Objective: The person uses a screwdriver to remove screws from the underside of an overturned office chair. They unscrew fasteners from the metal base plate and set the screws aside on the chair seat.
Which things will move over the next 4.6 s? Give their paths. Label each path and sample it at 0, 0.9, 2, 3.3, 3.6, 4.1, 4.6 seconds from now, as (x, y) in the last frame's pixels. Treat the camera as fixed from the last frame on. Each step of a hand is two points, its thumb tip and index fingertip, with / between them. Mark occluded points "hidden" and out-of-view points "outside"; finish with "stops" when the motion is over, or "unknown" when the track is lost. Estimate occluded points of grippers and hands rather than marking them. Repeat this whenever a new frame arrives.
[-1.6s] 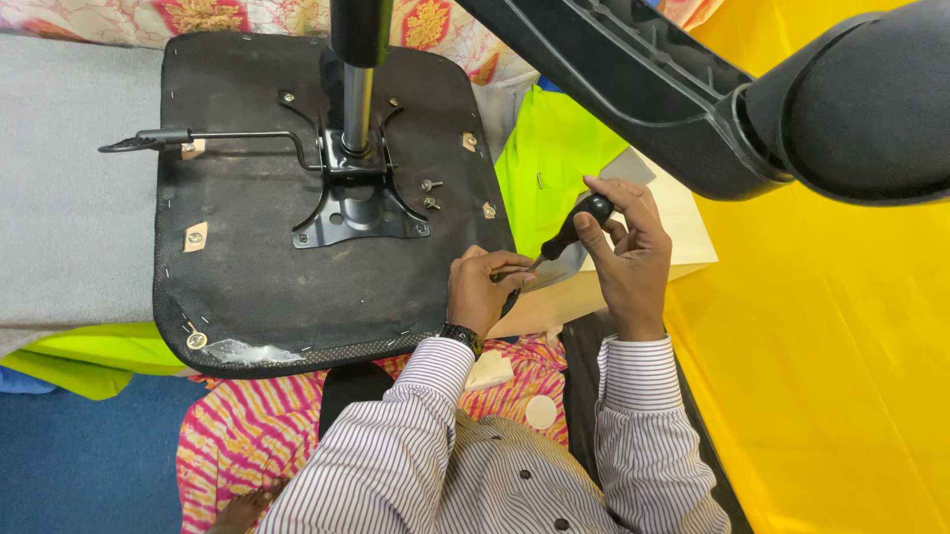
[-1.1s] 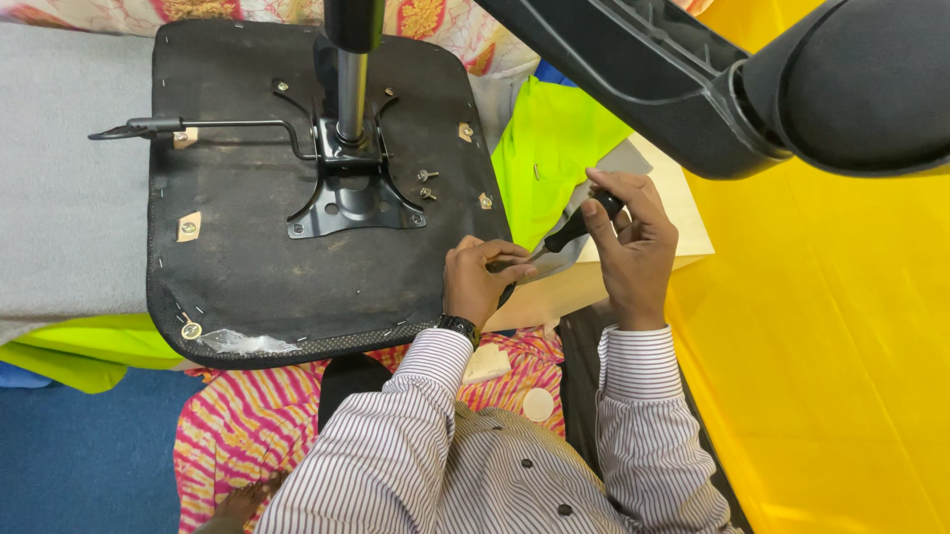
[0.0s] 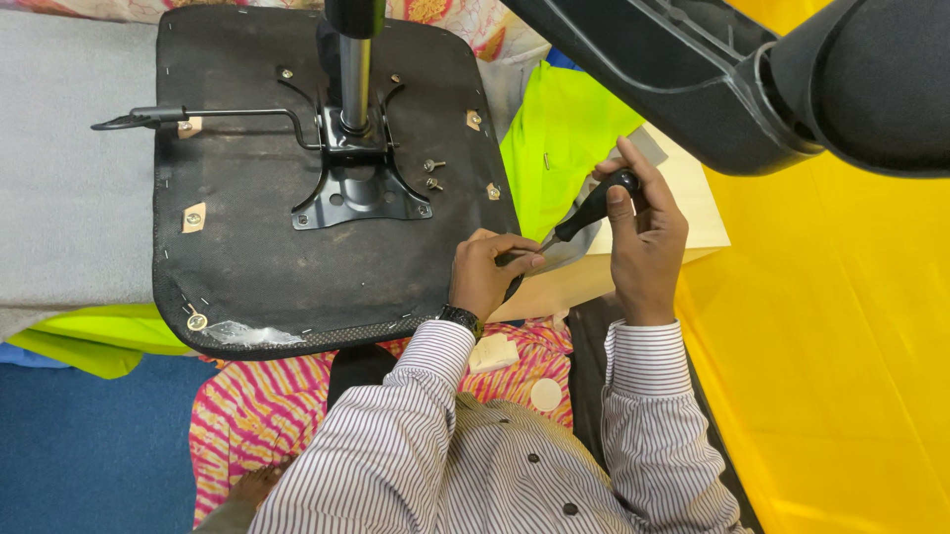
black-handled screwdriver: (574, 223) (534, 218) (553, 258) stops
left hand: (537, 262)/(531, 245) (544, 265)/(538, 254) (535, 273)/(531, 244) (527, 262)/(510, 235) (527, 262)/(516, 253) (527, 273)/(527, 240) (533, 263)/(519, 252)
right hand: (606, 187)/(618, 147) (558, 213)/(554, 181) (535, 247)/(536, 253) (540, 244)/(545, 240) stops

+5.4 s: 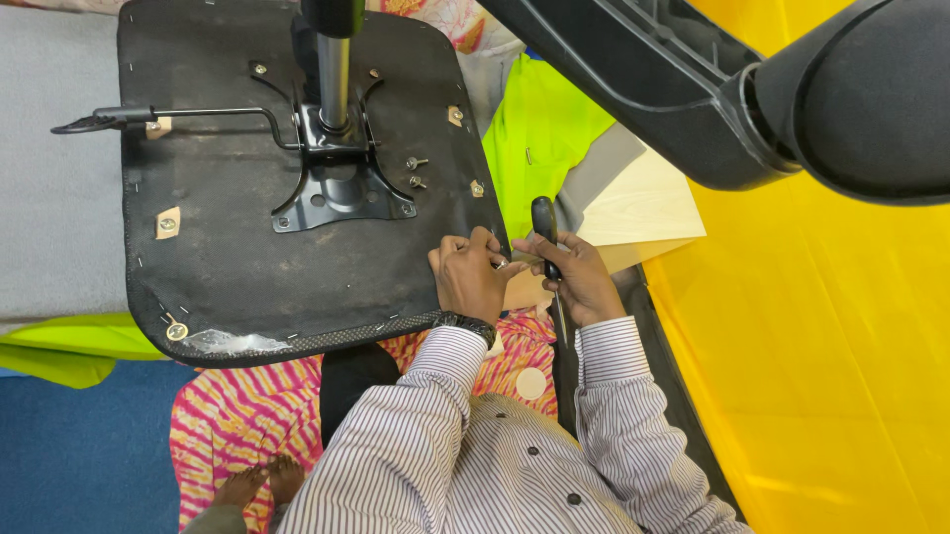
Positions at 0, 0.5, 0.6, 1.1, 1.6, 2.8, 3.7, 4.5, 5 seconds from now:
left hand: (521, 266)/(497, 249) (498, 270)/(515, 218) (500, 267)/(510, 224) (523, 268)/(498, 254) (492, 278)/(514, 248) (497, 276)/(503, 228) (516, 262)/(502, 251) (510, 259)/(499, 257) (510, 261)/(505, 235)
right hand: (537, 239)/(532, 238) (540, 237)/(537, 236) (540, 237)/(537, 236) (532, 240)/(529, 236) (533, 236)/(530, 235) (532, 249)/(528, 243) (531, 248)/(525, 246) (525, 252)/(520, 250) (530, 258)/(525, 253)

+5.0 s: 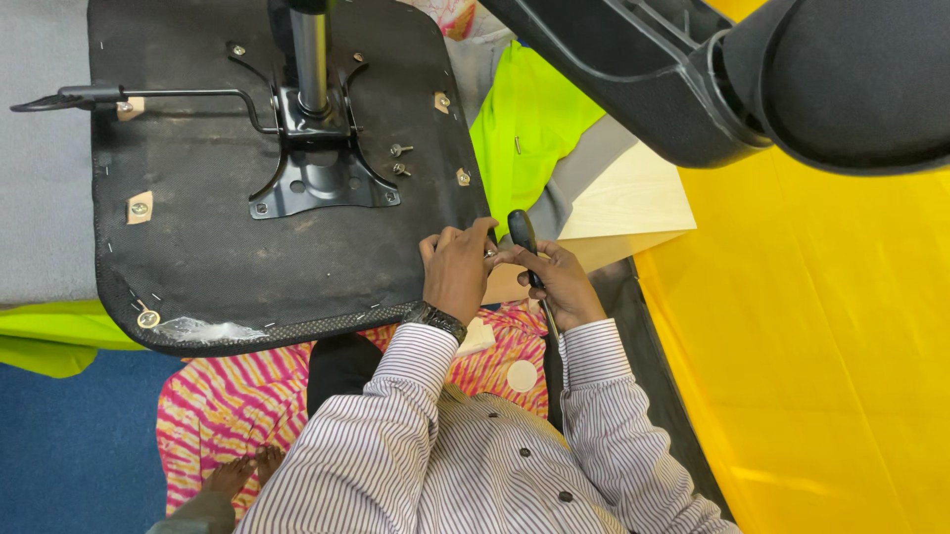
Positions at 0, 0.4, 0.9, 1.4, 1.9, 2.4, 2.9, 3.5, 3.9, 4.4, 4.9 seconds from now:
black-handled screwdriver: (531, 267) (534, 265) (535, 261) (527, 258) (530, 257) (520, 256) (527, 258) (528, 257) (526, 258) (539, 250) (546, 252)
left hand: (499, 256)/(493, 228) (500, 255)/(486, 248) (508, 260)/(494, 251) (495, 256)/(490, 251) (493, 254)/(491, 240) (495, 253)/(482, 240) (503, 255)/(485, 246) stops

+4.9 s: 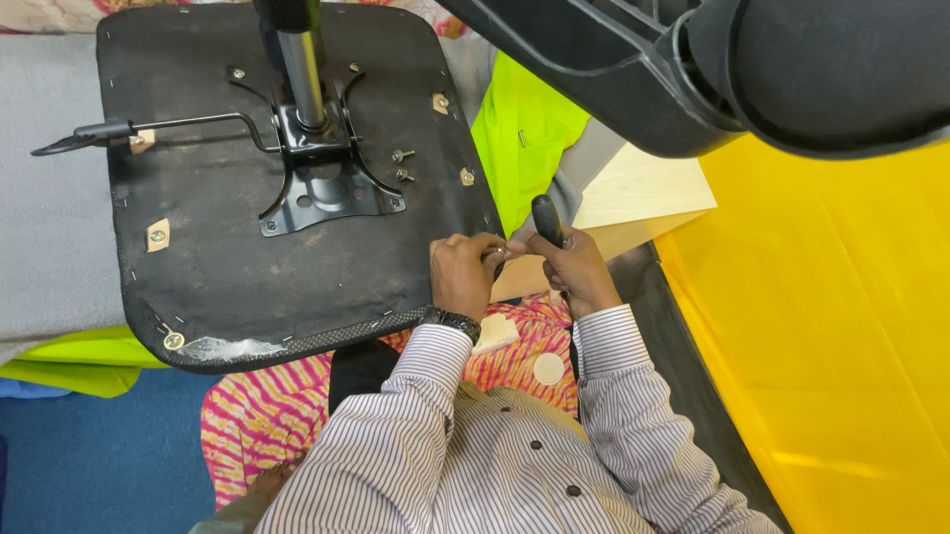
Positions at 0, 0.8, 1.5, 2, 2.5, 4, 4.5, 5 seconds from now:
black-handled screwdriver: (554, 243) (558, 249) (553, 241) (545, 233) (582, 208) (513, 134) (513, 143) (511, 134)
long silver screw: (502, 249) (499, 249) (499, 249) (483, 221) hidden (394, 230) stops
left hand: (503, 252)/(498, 244) (515, 249)/(488, 239) (496, 248)/(498, 240) (486, 219)/(481, 210) (393, 239)/(384, 208) (486, 167)/(488, 152) (478, 174)/(494, 156) (482, 174)/(494, 159)
right hand: (530, 236)/(528, 238) (534, 243)/(534, 245) (528, 239)/(529, 242) (520, 233)/(522, 232) (585, 179)/(574, 186) (511, 121)/(517, 118) (524, 102)/(531, 117) (523, 69)/(519, 99)

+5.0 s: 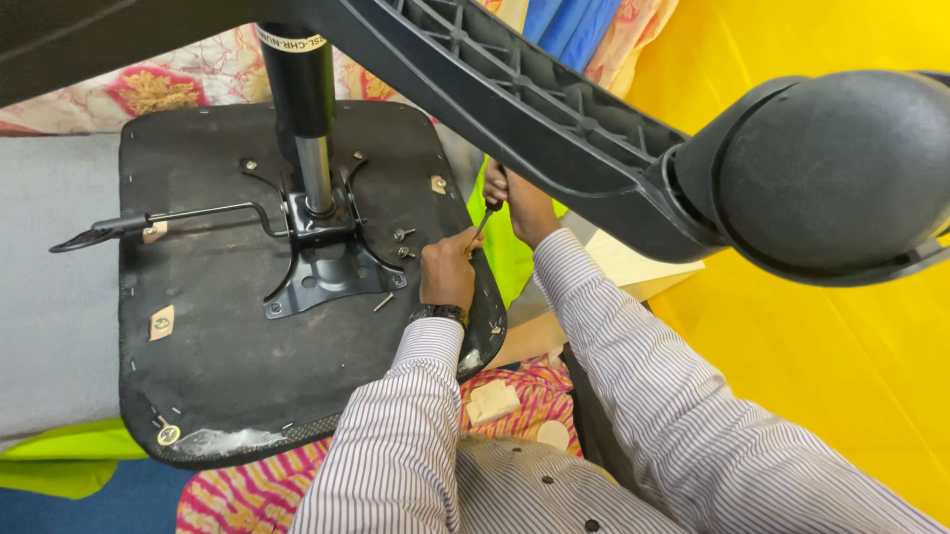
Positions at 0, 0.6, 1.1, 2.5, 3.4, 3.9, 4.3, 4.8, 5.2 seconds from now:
black-handled screwdriver: (493, 205) (502, 210) (499, 201) (485, 209) (501, 208) (502, 199) (509, 200) (515, 203) (511, 196)
left hand: (467, 243)/(478, 228) (474, 242)/(479, 228) (476, 237)/(476, 223) (477, 235)/(475, 226) (485, 235)/(478, 225) stops
right hand: (500, 147)/(499, 174) (514, 165)/(510, 171) (525, 170)/(529, 164) (504, 184)/(511, 174) (513, 180)/(523, 166) (501, 176)/(518, 151) (512, 175)/(522, 139) (516, 177)/(524, 147) (517, 169)/(525, 140)

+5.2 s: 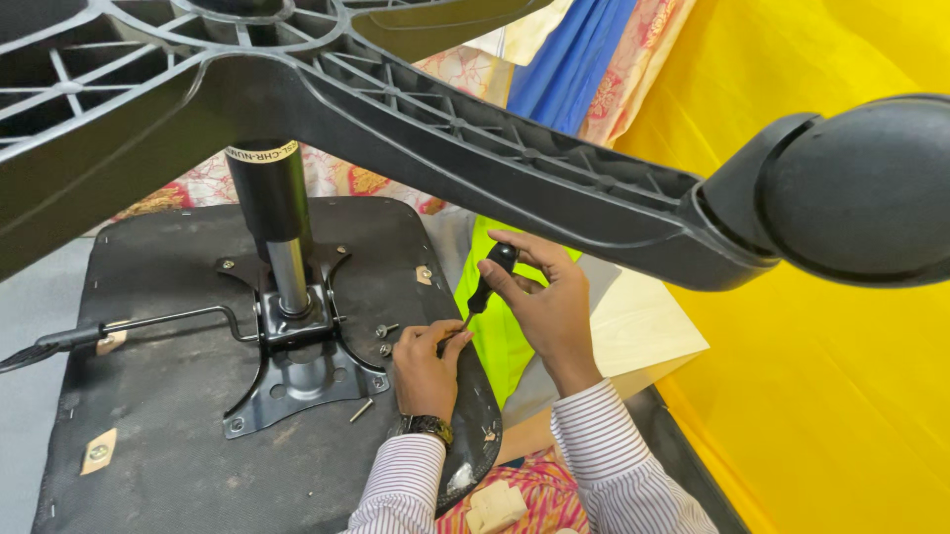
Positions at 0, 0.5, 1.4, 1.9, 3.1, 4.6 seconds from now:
right hand: (486, 266)/(492, 236) (485, 268)/(495, 240) (483, 273)/(491, 248) (482, 272)/(494, 240) (493, 269)/(493, 238) (486, 283)/(474, 251)

